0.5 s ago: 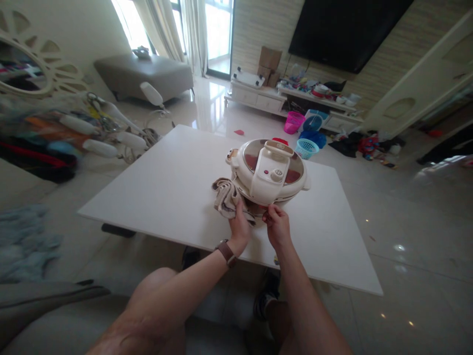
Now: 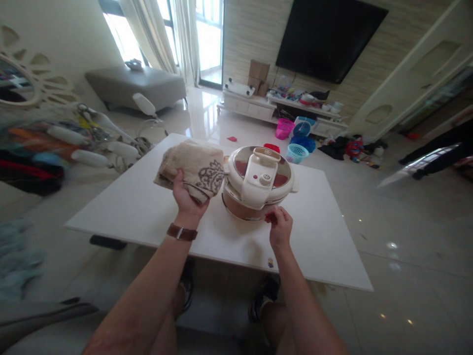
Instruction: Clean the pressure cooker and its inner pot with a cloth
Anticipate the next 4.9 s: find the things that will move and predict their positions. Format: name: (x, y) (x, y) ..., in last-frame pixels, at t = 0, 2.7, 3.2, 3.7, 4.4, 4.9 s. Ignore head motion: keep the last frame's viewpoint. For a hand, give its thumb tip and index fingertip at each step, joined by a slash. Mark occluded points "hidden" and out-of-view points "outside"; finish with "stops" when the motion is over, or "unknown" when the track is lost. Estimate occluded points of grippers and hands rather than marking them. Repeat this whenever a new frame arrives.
beige patterned cloth: (191, 170) (281, 215) (285, 210) (271, 219) (269, 216) (285, 211)
left hand: (181, 169)/(191, 159) (234, 189)/(231, 201) (237, 189)/(233, 202) (237, 189)/(233, 202) (236, 188)/(231, 203) (231, 192)/(233, 202)
right hand: (274, 205)/(270, 214) (269, 214)/(269, 213) (278, 206)/(275, 205) (269, 213)/(266, 210) (270, 212)/(269, 209) (279, 209)/(279, 207)

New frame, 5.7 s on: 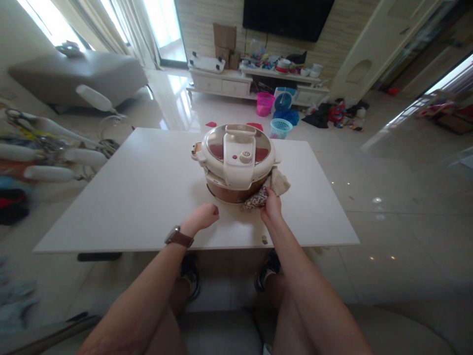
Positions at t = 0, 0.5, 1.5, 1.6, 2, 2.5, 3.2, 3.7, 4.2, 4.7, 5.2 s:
beige patterned cloth: (271, 188) (272, 187) (271, 187) (271, 187) (271, 187) (271, 187) (267, 188) (271, 186) (280, 175) hidden hidden
left hand: (220, 219)/(221, 220) (244, 233)/(245, 233) (246, 237)/(250, 235) (248, 238)/(245, 241) (240, 226)/(248, 228) (233, 232)/(239, 236) (230, 219)/(239, 222) (227, 226)/(232, 228) (224, 229)/(226, 231) (222, 228)/(229, 230) (223, 223)/(235, 223)
right hand: (266, 188)/(266, 186) (267, 187)/(267, 186) (266, 187)/(267, 186) (267, 187)/(267, 186) (266, 187)/(267, 185) (266, 187)/(267, 185) (256, 191)/(257, 188) (259, 188)/(260, 186) (268, 179)/(269, 178) unknown

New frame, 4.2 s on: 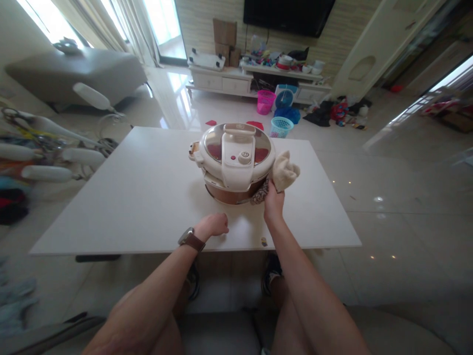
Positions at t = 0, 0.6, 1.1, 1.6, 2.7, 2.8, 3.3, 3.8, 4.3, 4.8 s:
beige patterned cloth: (280, 176) hidden hidden (267, 193) (307, 210) (312, 212) stops
white and brown pressure cooker: (235, 164) (235, 164) (235, 164) (235, 164) (235, 164) (235, 164) (233, 165) (237, 166) (236, 170) (224, 173)
left hand: (223, 231)/(225, 233) (221, 230)/(229, 232) (222, 225)/(234, 225) (226, 229)/(235, 228) (235, 216)/(238, 219) (237, 212)/(238, 217) (228, 202)/(229, 208) (214, 201)/(217, 207) (209, 196)/(214, 202) (194, 197)/(191, 188)

